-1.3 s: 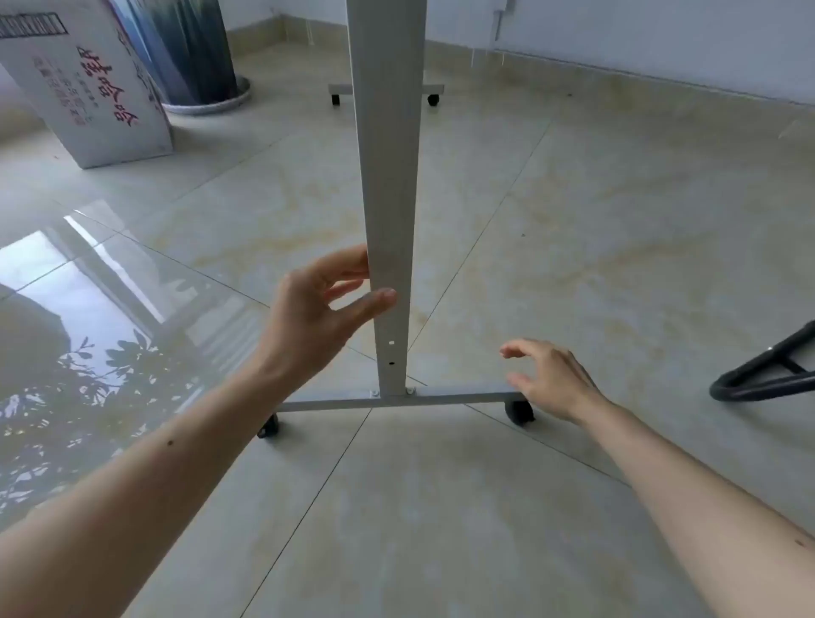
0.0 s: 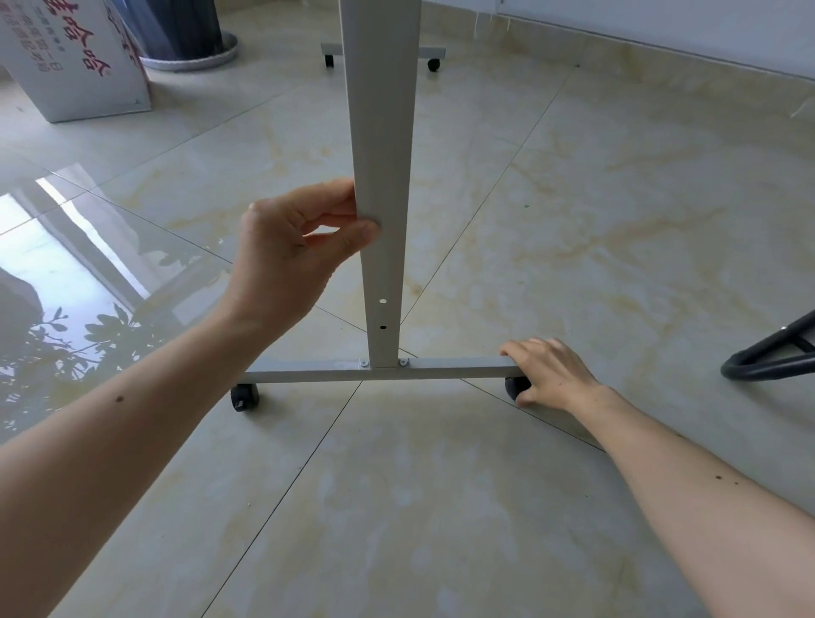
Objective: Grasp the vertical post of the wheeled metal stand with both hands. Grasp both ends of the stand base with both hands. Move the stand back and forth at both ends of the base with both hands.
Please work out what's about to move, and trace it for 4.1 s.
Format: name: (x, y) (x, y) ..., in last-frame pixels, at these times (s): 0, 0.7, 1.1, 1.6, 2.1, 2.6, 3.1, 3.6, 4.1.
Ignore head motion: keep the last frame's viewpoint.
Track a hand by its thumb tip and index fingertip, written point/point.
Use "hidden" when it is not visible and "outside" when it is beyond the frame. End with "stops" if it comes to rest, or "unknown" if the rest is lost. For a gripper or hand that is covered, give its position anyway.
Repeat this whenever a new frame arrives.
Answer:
grey wheeled metal stand: (383, 204) (393, 206) (402, 211) (403, 215) (402, 216) (399, 208) (398, 225) (396, 205) (395, 215)
left hand: (373, 229)/(385, 186) (259, 361)/(259, 331) (238, 405)/(235, 380) (249, 412)/(242, 380) (249, 414)/(242, 380) (232, 373)/(233, 378) (220, 381)/(220, 396) (220, 358)/(221, 371) (218, 367)/(217, 381)
right hand: (519, 397)/(512, 360) (385, 298)/(387, 277) (385, 296)/(387, 279) (383, 294)/(386, 278) (386, 305)/(392, 280) (525, 374)/(526, 377) (525, 389)/(531, 388) (519, 362)/(526, 364) (523, 375)/(534, 374)

